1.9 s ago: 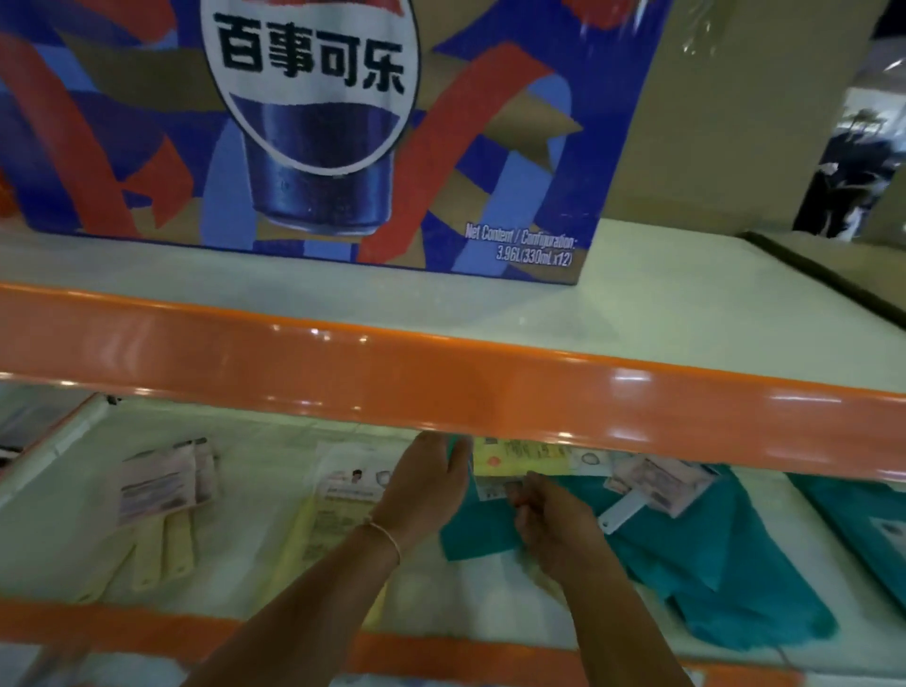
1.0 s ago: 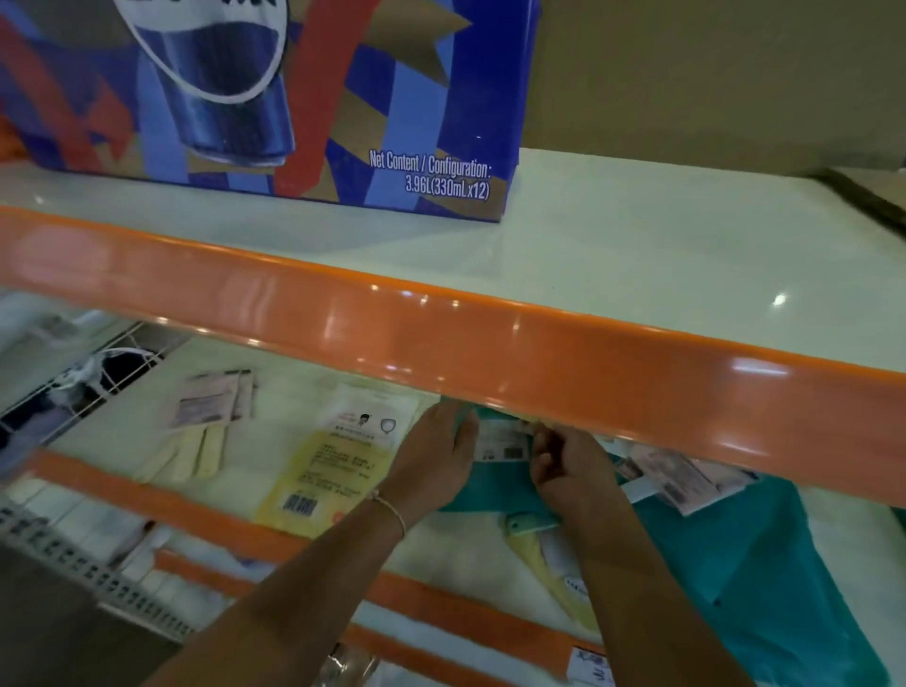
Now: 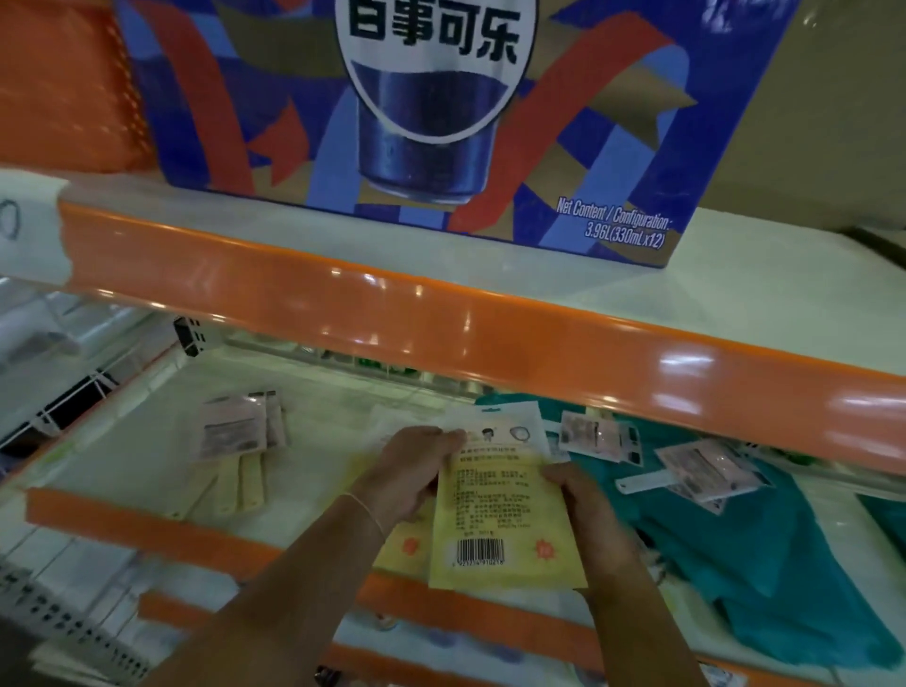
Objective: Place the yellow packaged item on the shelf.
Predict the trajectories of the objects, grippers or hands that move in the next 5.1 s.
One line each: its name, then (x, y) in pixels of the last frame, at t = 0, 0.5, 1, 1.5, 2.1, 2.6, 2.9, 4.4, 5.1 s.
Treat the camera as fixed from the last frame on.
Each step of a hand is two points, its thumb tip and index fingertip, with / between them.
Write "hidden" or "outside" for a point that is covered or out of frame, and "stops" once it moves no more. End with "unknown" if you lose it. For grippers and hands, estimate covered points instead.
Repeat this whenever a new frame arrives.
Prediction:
yellow and white packet: (503, 496) (450, 504) (399, 487) (395, 491) (403, 486) stops
pale blue comb in pink sleeve: (697, 472) (697, 472) (697, 472) (697, 472) (697, 472) (697, 472) (671, 479) (482, 446) (271, 415)
left hand: (464, 434)/(464, 456) (365, 411)/(367, 449) (361, 454)/(368, 439) (377, 476)/(374, 438) (449, 438)/(449, 415) (644, 457)/(634, 466) (650, 458)/(644, 476) (453, 427)/(463, 453) (194, 408)/(206, 421)
right hand: (534, 472)/(500, 473) (456, 498)/(457, 484) (410, 476)/(424, 468) (405, 484)/(434, 482) (551, 476)/(541, 485) (651, 511)/(636, 497) (669, 502)/(665, 498) (500, 494)/(512, 517) (272, 463)/(294, 480)

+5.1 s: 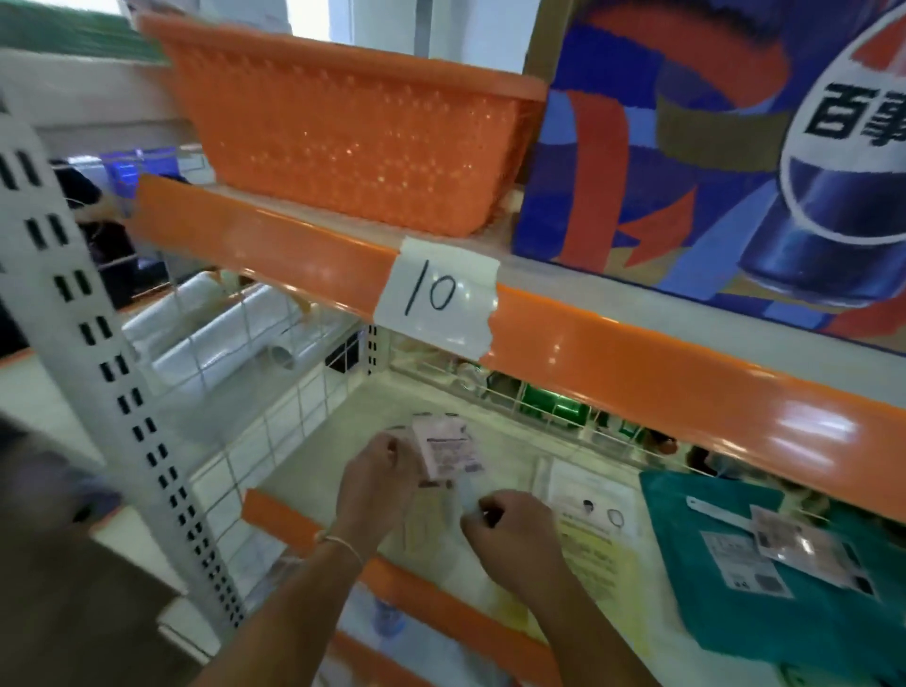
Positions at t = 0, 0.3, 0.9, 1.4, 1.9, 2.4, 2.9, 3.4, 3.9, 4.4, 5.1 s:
pale blue comb in pink sleeve: (450, 455) (421, 453) (410, 465) stops
pale blue comb in pink sleeve: (796, 545) (796, 545) (796, 545) (796, 545) (796, 545) (788, 556) (816, 568) (813, 594) (788, 582) (605, 491) (429, 450)
left hand: (401, 440)/(405, 454) (385, 432)/(391, 438) (479, 427)/(482, 435) (721, 516)/(717, 531) (782, 559)/(771, 541) (745, 536)/(726, 548) (765, 568)/(767, 556) (818, 614)/(801, 589) (740, 559)/(749, 556) (583, 459)/(578, 496) (364, 428)/(368, 441)
right hand: (471, 512)/(494, 536) (430, 499)/(438, 516) (507, 489)/(515, 479) (753, 565)/(754, 555) (863, 625)/(852, 606) (863, 616)/(855, 607) (843, 608)/(843, 598) (832, 635)/(810, 647) (811, 632)/(807, 658) (635, 540)/(644, 587) (425, 480)/(434, 499)

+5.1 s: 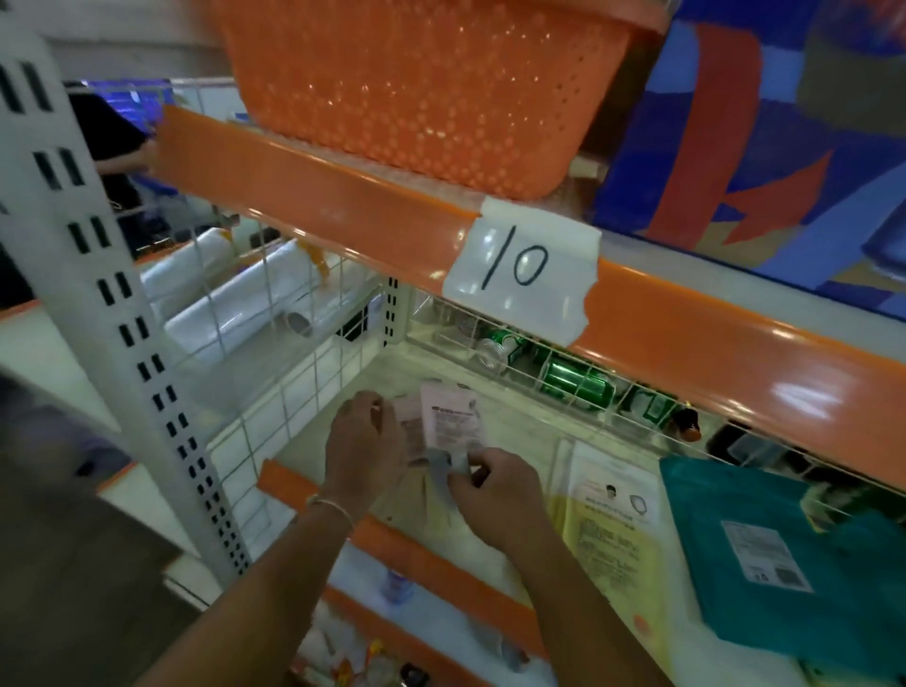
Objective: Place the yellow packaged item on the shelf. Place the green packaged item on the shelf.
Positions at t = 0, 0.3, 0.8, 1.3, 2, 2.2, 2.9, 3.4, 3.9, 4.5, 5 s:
pale blue comb in pink sleeve: (452, 428) (432, 424) (432, 432) stops
teal pouch with white label: (764, 558) (764, 558) (764, 558) (764, 558) (764, 558) (764, 558) (771, 557) (801, 582) outside outside outside
left hand: (385, 403)/(389, 416) (396, 417)/(400, 416) (398, 428)/(396, 419) (597, 516)/(578, 467) (615, 526)/(596, 473) (707, 548)/(689, 497) (755, 630)/(754, 580) (773, 569)/(787, 567) outside outside outside
right hand: (450, 459)/(458, 479) (427, 453)/(434, 473) (455, 470)/(462, 458) (624, 546)/(642, 525) (671, 571)/(679, 557) (760, 625)/(768, 628) (824, 616)/(836, 646) outside outside outside outside

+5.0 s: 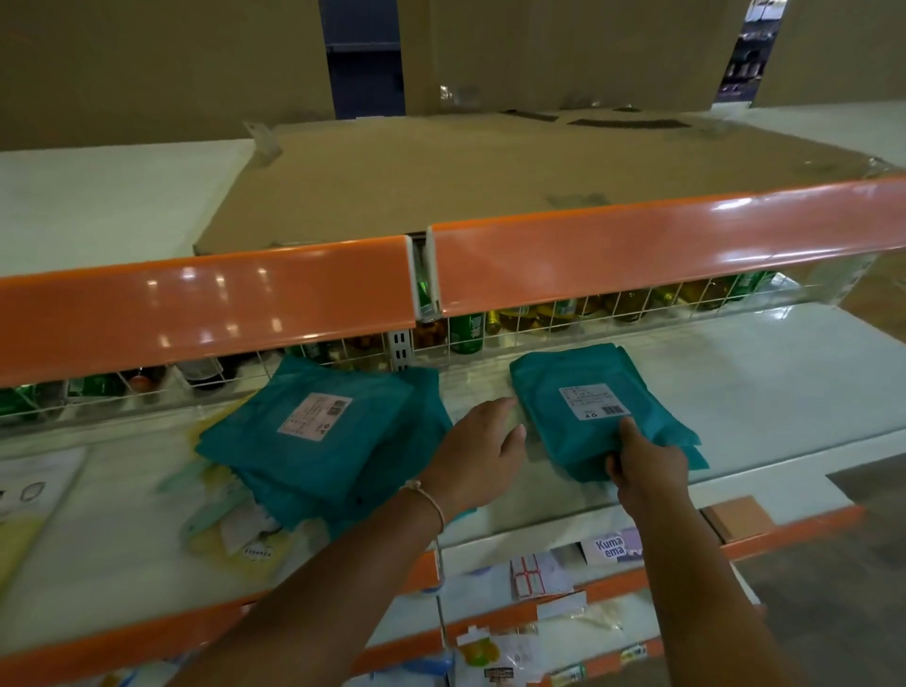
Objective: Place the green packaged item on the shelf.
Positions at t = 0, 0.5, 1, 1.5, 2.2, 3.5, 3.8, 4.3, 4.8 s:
teal pouch with pinkish label: (314, 425) (314, 425) (314, 425) (314, 425) (213, 483) (602, 399) (600, 405) stops
left hand: (523, 424)/(512, 394) (497, 440)/(490, 406) (290, 433)/(298, 423) (176, 499)/(192, 516) (155, 453)/(190, 463) (513, 403)/(509, 402) (505, 411)/(501, 400) (446, 422)/(448, 409) (275, 429)/(286, 453)
right hand: (622, 418)/(627, 430) (600, 445)/(614, 447) (367, 440)/(388, 424) (267, 483)/(269, 472) (225, 515)/(242, 510) (623, 413)/(649, 419) (619, 422)/(667, 432) (570, 423)/(606, 404) (347, 444)/(363, 452)

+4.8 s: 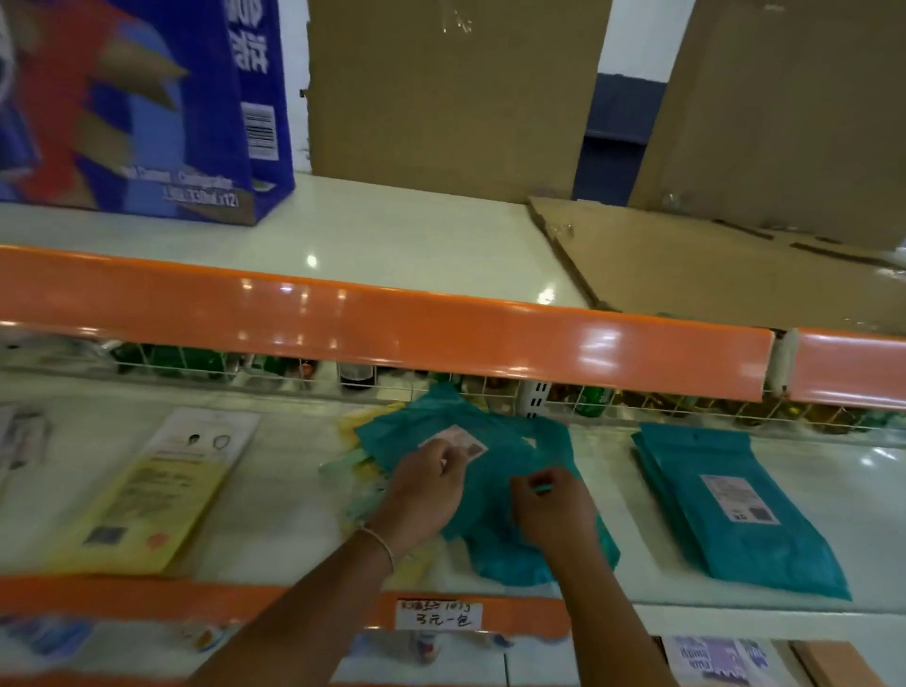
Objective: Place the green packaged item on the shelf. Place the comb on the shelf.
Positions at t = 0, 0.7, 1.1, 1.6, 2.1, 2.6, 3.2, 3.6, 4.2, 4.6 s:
teal pouch with pinkish label: (446, 448) (431, 475) (477, 471) (585, 475) (737, 488) (740, 495) (725, 491) stops
green comb in pink sleeve: (437, 491) (437, 491) (437, 491) (437, 491) (437, 491) (437, 491) (437, 491) (437, 491) (437, 491) (411, 473)
left hand: (463, 443)/(464, 468) (393, 463)/(412, 475) (431, 450)/(449, 457) (543, 447)/(545, 469) (674, 470)/(658, 481) (684, 497)/(673, 501) (636, 475)/(627, 477) (452, 455)/(456, 445) (364, 512)/(363, 508) (362, 510)/(366, 503)
right hand: (512, 474)/(522, 485) (438, 528)/(437, 525) (539, 507)/(540, 507) (641, 527)/(641, 520) (769, 524)/(778, 533) (789, 533)/(789, 567) (708, 498)/(711, 542) (532, 499)/(533, 514) (421, 515)/(402, 540) (420, 512)/(408, 529)

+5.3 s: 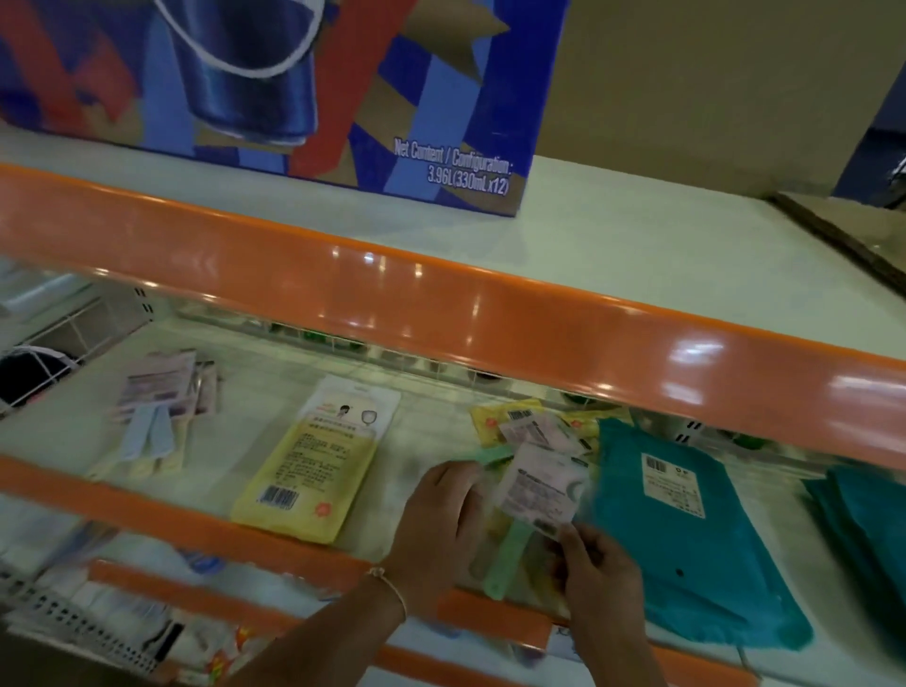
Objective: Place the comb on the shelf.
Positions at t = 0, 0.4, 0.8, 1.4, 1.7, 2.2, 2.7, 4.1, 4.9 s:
green comb in pink sleeve: (535, 500) (359, 428) (199, 391) (157, 389) (151, 389) (151, 389) (151, 389) (151, 389) hidden
green comb in pink sleeve: (535, 436) (535, 436) (535, 436) (535, 436) (535, 436) (535, 436) (535, 436) (231, 365) (140, 374)
left hand: (478, 483)/(483, 460) (311, 404)/(321, 399) (143, 384)/(159, 377) (99, 365)/(97, 377) (211, 343)/(217, 346) (441, 428)/(442, 434) (491, 463)/(475, 453) (212, 401)/(218, 407) (135, 396)/(122, 407)
right hand: (563, 525)/(552, 534) (383, 443)/(370, 453) (252, 418)/(240, 424) (224, 414)/(214, 415) (310, 427)/(301, 425) (519, 497)/(512, 496) (575, 518)/(566, 525) (307, 442)/(315, 430) (269, 451)/(271, 450)

